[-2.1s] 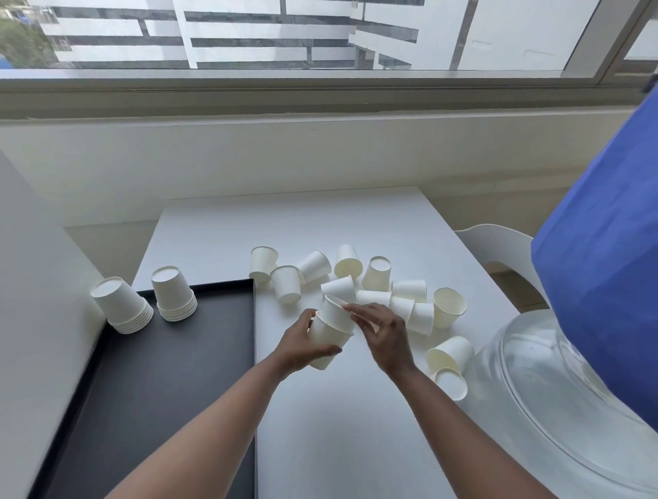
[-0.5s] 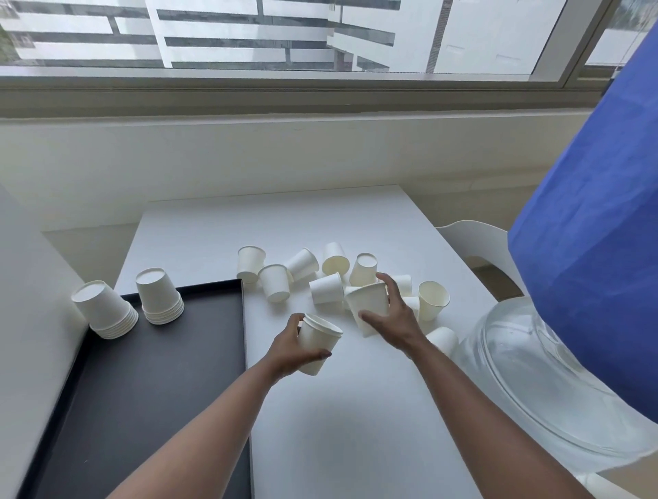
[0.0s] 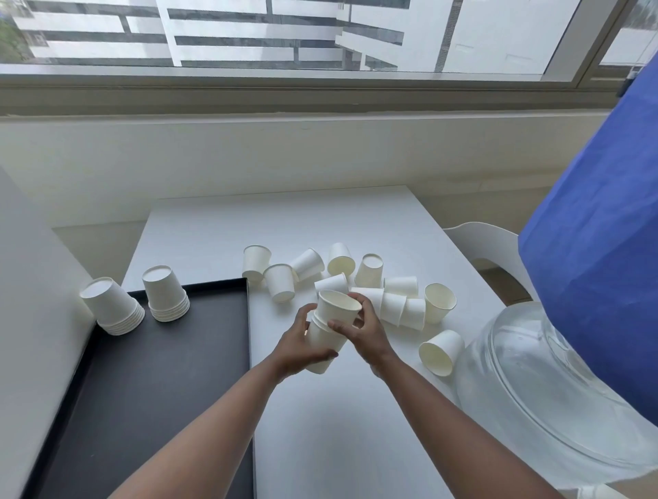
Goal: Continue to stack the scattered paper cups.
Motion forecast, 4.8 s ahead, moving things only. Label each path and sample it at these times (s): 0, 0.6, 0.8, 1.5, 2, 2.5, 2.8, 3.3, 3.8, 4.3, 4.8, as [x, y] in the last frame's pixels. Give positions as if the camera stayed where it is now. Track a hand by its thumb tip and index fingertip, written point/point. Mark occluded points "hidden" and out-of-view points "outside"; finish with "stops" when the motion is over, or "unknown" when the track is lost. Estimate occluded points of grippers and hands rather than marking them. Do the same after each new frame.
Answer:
stack of white paper cups: [323, 344] [321, 338] [319, 339] [319, 341] [320, 347] [326, 344] [324, 336] [316, 329] [319, 321] [308, 324] [310, 316]
white paper cup: [441, 353] [441, 353] [434, 354] [414, 356] [347, 321] hidden hidden hidden hidden hidden hidden
white paper cup: [438, 303] [438, 303] [438, 303] [438, 303] [438, 303] [438, 303] [438, 303] [437, 297] [354, 257] [313, 289] hidden
left hand: [335, 352]/[321, 306] [328, 355]/[318, 310] [327, 356]/[316, 312] [329, 358]/[316, 315] [323, 367]/[320, 330] [329, 369]/[330, 330] [328, 358]/[322, 321] [323, 347]/[314, 316] [328, 337]/[316, 307] [321, 333]/[306, 306] [320, 331]/[306, 304]
right hand: [326, 323]/[344, 295] [363, 314]/[376, 309] [410, 346]/[433, 323] [428, 339]/[419, 336] [359, 310]/[352, 314] [338, 325]/[334, 318] [391, 296]/[391, 287] [442, 308]/[436, 307] [374, 254]/[369, 247] [328, 297]/[316, 284] [412, 306]/[430, 304]

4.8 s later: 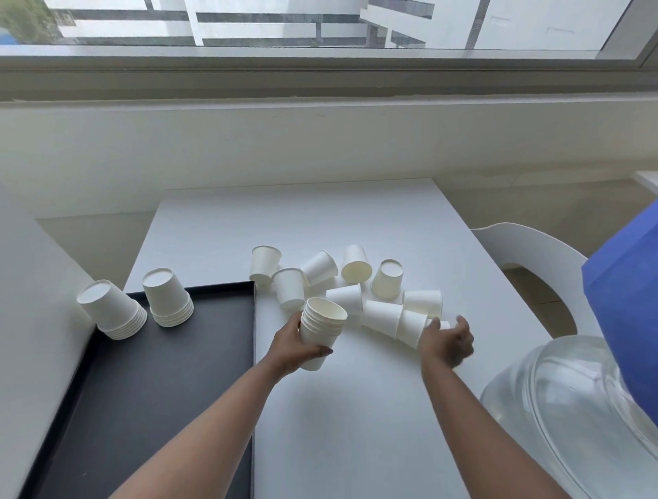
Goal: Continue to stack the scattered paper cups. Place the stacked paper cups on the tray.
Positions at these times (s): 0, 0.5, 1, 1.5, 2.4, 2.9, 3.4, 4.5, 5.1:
stack of white paper cups: [321, 331] [326, 336] [328, 341] [310, 336] [251, 317] [227, 296] [221, 289] stops
white paper cup: [438, 331] [453, 335] [343, 302] hidden hidden hidden hidden hidden hidden
white paper cup: [289, 288] [289, 288] [289, 288] [289, 288] [289, 288] [289, 288] [289, 288] [283, 284] [293, 318]
left hand: [331, 351]/[317, 316] [334, 359]/[321, 321] [338, 362]/[326, 320] [326, 358]/[309, 307] [229, 358]/[194, 325] [213, 371]/[171, 327] [215, 367]/[174, 324] [209, 368]/[171, 325] [207, 334]/[184, 321]
right hand: [436, 323]/[456, 321] [473, 344]/[482, 331] [364, 303]/[351, 287] [333, 330]/[314, 314] [236, 323]/[271, 300] [239, 315]/[222, 294] [239, 286]/[219, 283] [287, 291]/[282, 269] [292, 294]/[286, 297]

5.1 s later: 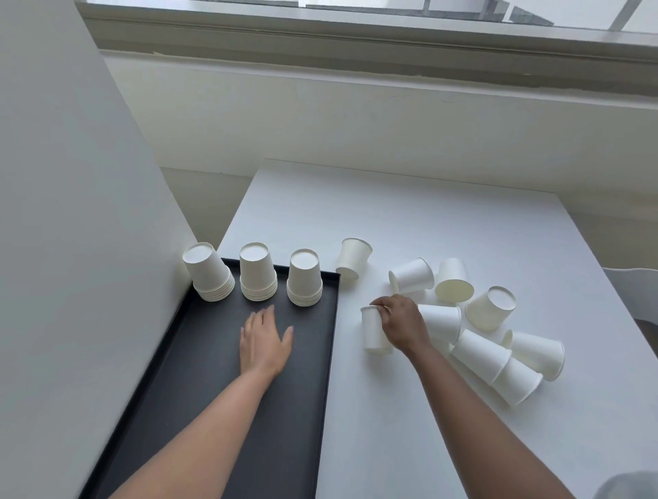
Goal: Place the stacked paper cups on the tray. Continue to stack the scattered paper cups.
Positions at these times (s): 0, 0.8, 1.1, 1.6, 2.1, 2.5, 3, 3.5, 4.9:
white paper cup: [376, 328] [355, 341] [359, 340] [359, 336] [368, 334] [369, 339] [320, 308] [319, 304] [304, 267]
white paper cup: [411, 277] [411, 277] [411, 277] [405, 296] [368, 314] hidden hidden hidden hidden
white paper cup: [440, 322] [440, 322] [440, 322] [440, 322] [440, 322] [424, 333] [379, 302] [330, 272] hidden
white paper cup: [353, 258] [353, 258] [353, 258] [353, 258] [353, 258] [353, 258] [353, 258] [353, 258] [325, 245]
left hand: [289, 323]/[268, 303] [371, 347]/[350, 324] [374, 346]/[355, 322] [374, 348]/[357, 317] [385, 345]/[367, 313] [383, 352]/[365, 323] [334, 322]/[319, 290] [332, 317]/[317, 283] [317, 290]/[304, 256]
right hand: [381, 304]/[373, 303] [435, 318]/[432, 308] [447, 321]/[469, 308] [430, 292]/[428, 281] [389, 317]/[379, 306] [436, 326]/[428, 317] [395, 297]/[404, 281] [346, 277]/[335, 264] [338, 233]/[336, 221]

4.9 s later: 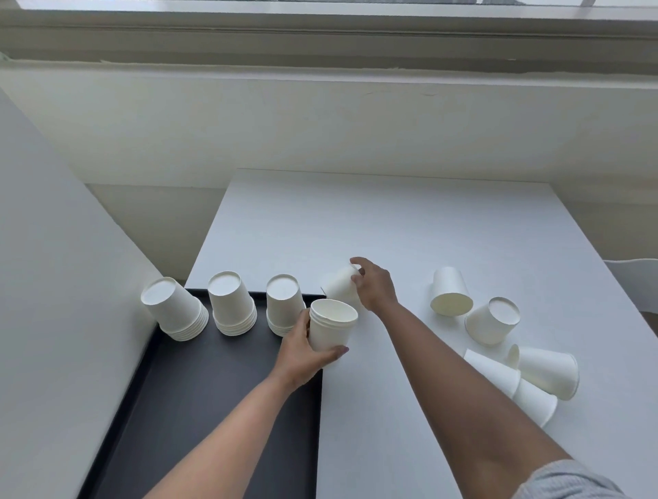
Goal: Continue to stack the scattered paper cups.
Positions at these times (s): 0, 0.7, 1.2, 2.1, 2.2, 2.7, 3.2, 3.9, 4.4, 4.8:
white paper cup: [330, 326] [345, 341] [364, 335] [332, 309] [334, 309] [356, 326] [351, 335] [353, 334] [356, 338] [354, 343]
white paper cup: [342, 284] [354, 306] hidden hidden hidden hidden hidden hidden hidden hidden
white paper cup: [450, 291] [450, 291] [450, 291] [401, 286] [395, 275] [363, 304] hidden hidden hidden hidden
white paper cup: [493, 320] [493, 320] [493, 320] [493, 320] [493, 320] [493, 320] [473, 302] [447, 278] [367, 295] [374, 325]
left hand: [345, 349]/[329, 314] [363, 361]/[342, 319] [380, 361]/[360, 321] [344, 333]/[327, 296] [347, 334]/[329, 295] [364, 359]/[355, 310] [355, 370]/[347, 323] [358, 367]/[349, 321] [370, 368]/[358, 316] [360, 374]/[354, 325]
right hand: [357, 275]/[353, 259] [371, 306]/[357, 292] [406, 320]/[393, 306] [424, 275]/[412, 261] [424, 264]/[416, 253] [375, 288]/[361, 281] [426, 290]/[438, 268] [445, 288]/[470, 269] [367, 321]/[389, 304] [352, 338]/[387, 269]

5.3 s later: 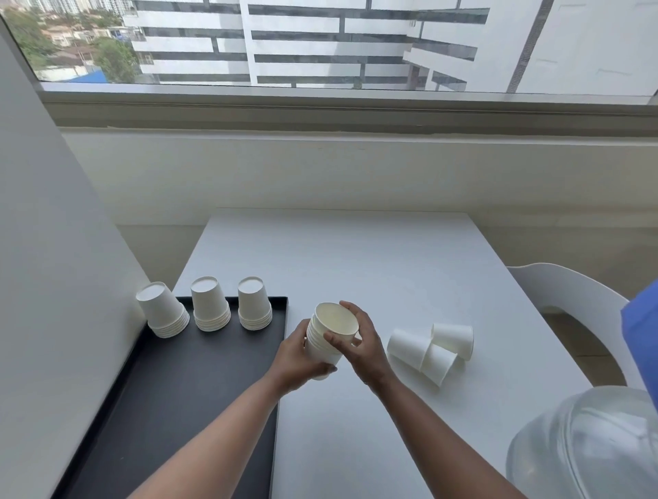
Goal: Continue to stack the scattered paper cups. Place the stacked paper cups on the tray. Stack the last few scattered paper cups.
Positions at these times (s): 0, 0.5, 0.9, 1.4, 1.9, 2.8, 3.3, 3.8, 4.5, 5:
white paper cup: [330, 337] [287, 335] [240, 346] [187, 355] [223, 397] [204, 394] stops
white paper cup: [409, 348] [409, 348] [409, 348] [409, 348] [409, 348] [409, 348] [409, 348] [409, 348] [409, 348] [419, 433]
white paper cup: [439, 364] [439, 364] [439, 364] [439, 364] [439, 364] [439, 364] [439, 364] [439, 364] [498, 402] [446, 414]
left hand: [333, 367]/[325, 326] [299, 368]/[283, 324] [214, 398]/[181, 361] [165, 439]/[123, 397] [244, 496]/[196, 441] outside/[182, 447] [249, 466]/[226, 428] [338, 448]/[331, 404] [370, 438]/[361, 399] [416, 456]/[400, 396]
right hand: [324, 335]/[336, 303] [299, 336]/[287, 341] [229, 351]/[241, 339] [187, 386]/[169, 333] [238, 410]/[215, 407] [213, 409]/[176, 392] [320, 378]/[297, 347] [483, 381]/[478, 362] [488, 394]/[498, 384] [444, 428]/[439, 409]

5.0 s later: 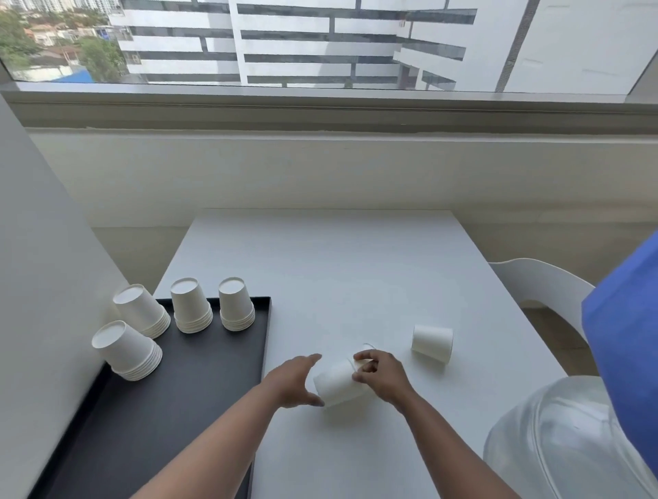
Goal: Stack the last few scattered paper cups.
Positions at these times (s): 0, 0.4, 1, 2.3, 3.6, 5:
white paper cup: [335, 385] [337, 393] [329, 369] [322, 349] [338, 383] outside
white paper cup: [360, 366] [354, 368] [361, 319] hidden hidden hidden
white paper cup: [432, 343] [432, 343] [432, 343] [435, 343] [346, 360] hidden
left hand: [323, 401]/[319, 352] [336, 412]/[327, 363] [329, 392]/[322, 357] [336, 372]/[318, 337] [353, 411]/[343, 363] outside/[449, 481]
right hand: [352, 376]/[353, 361] [357, 357]/[360, 351] [381, 315]/[376, 304] [442, 357]/[473, 349] [370, 393]/[351, 377] outside

